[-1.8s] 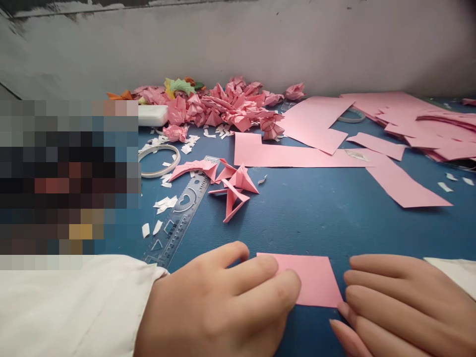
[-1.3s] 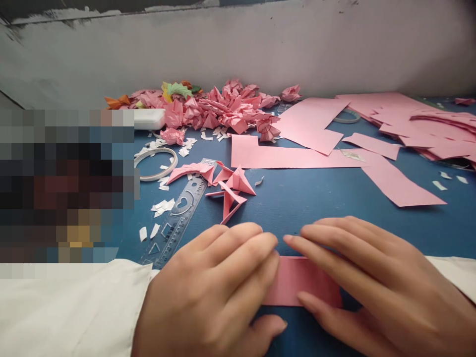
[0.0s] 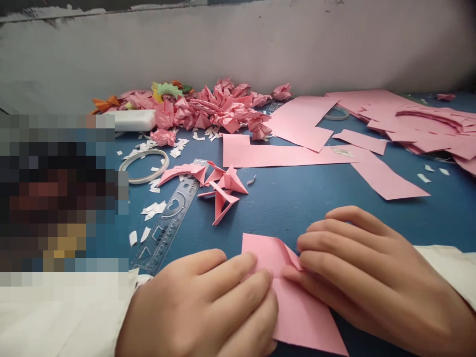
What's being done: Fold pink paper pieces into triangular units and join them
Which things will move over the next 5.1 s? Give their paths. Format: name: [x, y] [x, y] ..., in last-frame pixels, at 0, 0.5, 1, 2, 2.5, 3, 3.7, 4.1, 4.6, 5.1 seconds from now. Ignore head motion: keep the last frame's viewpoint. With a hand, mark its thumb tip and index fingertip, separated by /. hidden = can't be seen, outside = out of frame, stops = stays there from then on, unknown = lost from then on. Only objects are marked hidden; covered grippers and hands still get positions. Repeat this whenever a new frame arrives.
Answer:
small pink origami paper: [284, 291] [283, 290] [281, 292] [282, 295] [285, 297] [278, 299] [270, 292] [274, 296] stops
left hand: [283, 301]/[273, 300] [275, 304]/[271, 299] [271, 306]/[273, 305] [296, 343]/[282, 313] [292, 343]/[278, 324] [234, 254]/[229, 273] [235, 251]/[237, 273] [248, 283]/[264, 268] [250, 284]/[263, 272] [252, 278]/[265, 268]
right hand: [300, 258]/[303, 276] [318, 277]/[288, 280] [315, 279]/[289, 283] [301, 263]/[285, 269] [307, 282]/[309, 313] [298, 273]/[287, 274] [294, 273]/[272, 264] [298, 270]/[277, 264] [307, 272]/[279, 267] [314, 281]/[280, 273]

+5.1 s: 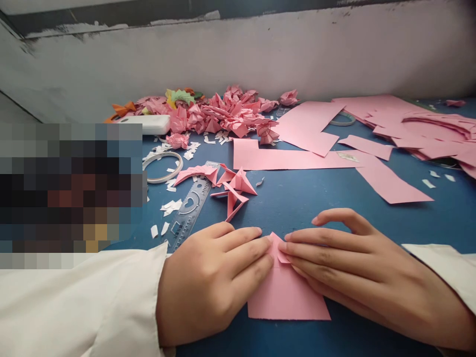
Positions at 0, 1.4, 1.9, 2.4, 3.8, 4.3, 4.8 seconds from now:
left hand: [264, 264]/[274, 259] [266, 259]/[273, 245] [261, 257]/[272, 242] [305, 343]/[269, 245] [289, 292]/[271, 249] [279, 279]/[278, 237] [259, 264]/[243, 305]
right hand: [319, 269]/[288, 263] [304, 283]/[278, 265] [304, 273]/[278, 263] [307, 266]/[282, 258] [332, 293]/[278, 267] [312, 286]/[289, 282] [306, 292]/[284, 272]

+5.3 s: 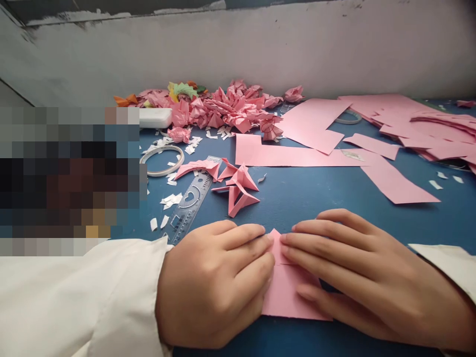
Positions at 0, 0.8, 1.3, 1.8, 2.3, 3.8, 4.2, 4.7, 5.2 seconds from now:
small pink origami paper: [283, 279] [281, 279] [278, 264] [275, 261] [276, 249] [270, 240] stops
left hand: [272, 275]/[277, 258] [281, 315]/[252, 297] [270, 281]/[262, 288] [296, 315]/[277, 263] [272, 277]/[277, 269] [260, 262]/[273, 250] [256, 265]/[270, 250] [269, 294]/[268, 248] [270, 284]/[263, 250]
right hand: [298, 279]/[281, 257] [315, 332]/[300, 297] [307, 274]/[313, 296] [315, 284]/[293, 284] [331, 284]/[278, 262] [306, 270]/[282, 257] [303, 279]/[280, 261] [305, 261]/[284, 257] [297, 282]/[270, 263]

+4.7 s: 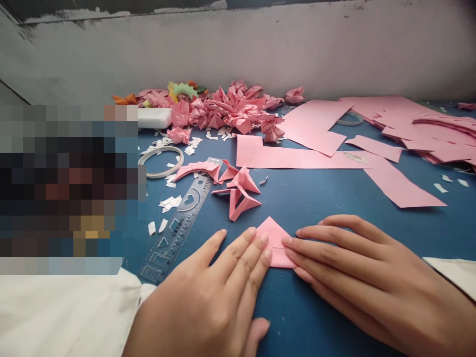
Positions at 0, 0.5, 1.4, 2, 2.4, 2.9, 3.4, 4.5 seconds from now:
left hand: [274, 304]/[271, 254] [275, 294]/[267, 256] [260, 275]/[253, 282] [231, 232]/[240, 255] [220, 237]/[235, 264] [224, 243]/[235, 266] [256, 259]/[254, 253] [235, 271]/[250, 258]
right hand: [312, 269]/[289, 264] [304, 293]/[275, 270] [309, 265]/[291, 266] [303, 245]/[305, 259] [302, 244]/[300, 256] [300, 247]/[302, 258] [310, 254]/[274, 247] [329, 261]/[283, 255]

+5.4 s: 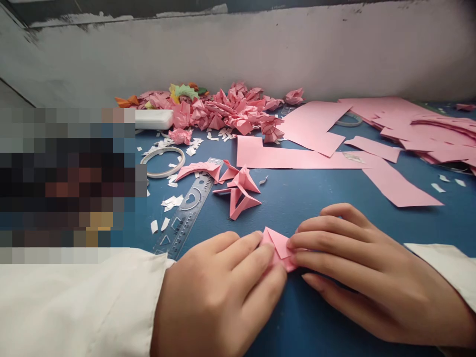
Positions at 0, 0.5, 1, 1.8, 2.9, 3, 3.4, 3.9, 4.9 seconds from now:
small pink origami paper: [275, 252] [279, 260] [279, 252] [277, 253] [281, 253] [282, 253] [281, 252] [279, 254] [292, 260]
left hand: [277, 276]/[282, 265] [284, 288]/[286, 289] [278, 269]/[280, 274] [262, 288]/[277, 302] [273, 299]/[292, 272] [273, 295]/[292, 270] [266, 291]/[292, 266] [264, 290]/[267, 298] [265, 266]/[273, 288]
right hand: [307, 260]/[292, 263] [310, 260]/[302, 272] [309, 250]/[293, 254] [310, 282]/[299, 288] [303, 241]/[295, 240] [305, 243]/[294, 245] [311, 297]/[288, 284] [309, 276]/[319, 301] [314, 249]/[303, 260]

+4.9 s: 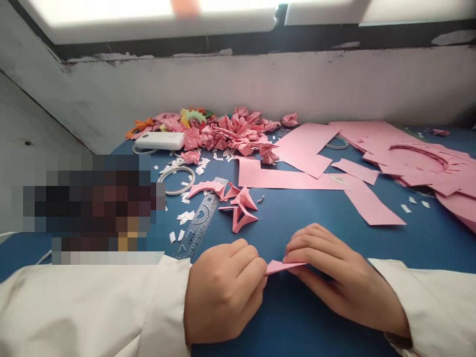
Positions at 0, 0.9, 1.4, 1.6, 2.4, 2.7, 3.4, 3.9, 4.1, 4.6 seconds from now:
small pink origami paper: [279, 266] [281, 262] [282, 276] [282, 277] [285, 293] [279, 316] [275, 232] stops
left hand: [260, 269]/[265, 285] [277, 249]/[264, 274] [278, 266]/[260, 282] [279, 271]/[262, 287] [281, 291]/[255, 308] [287, 273]/[272, 292] [251, 225]/[250, 241] [254, 227]/[256, 235] [255, 225]/[257, 237] [268, 238]/[259, 237]
right hand: [294, 258]/[287, 266] [297, 258]/[282, 272] [294, 270]/[290, 290] [283, 271]/[296, 294] [288, 266]/[300, 295] [278, 283]/[287, 304] [290, 230]/[301, 250] [297, 232]/[287, 239] [294, 239]/[287, 241] [291, 247]/[285, 243]

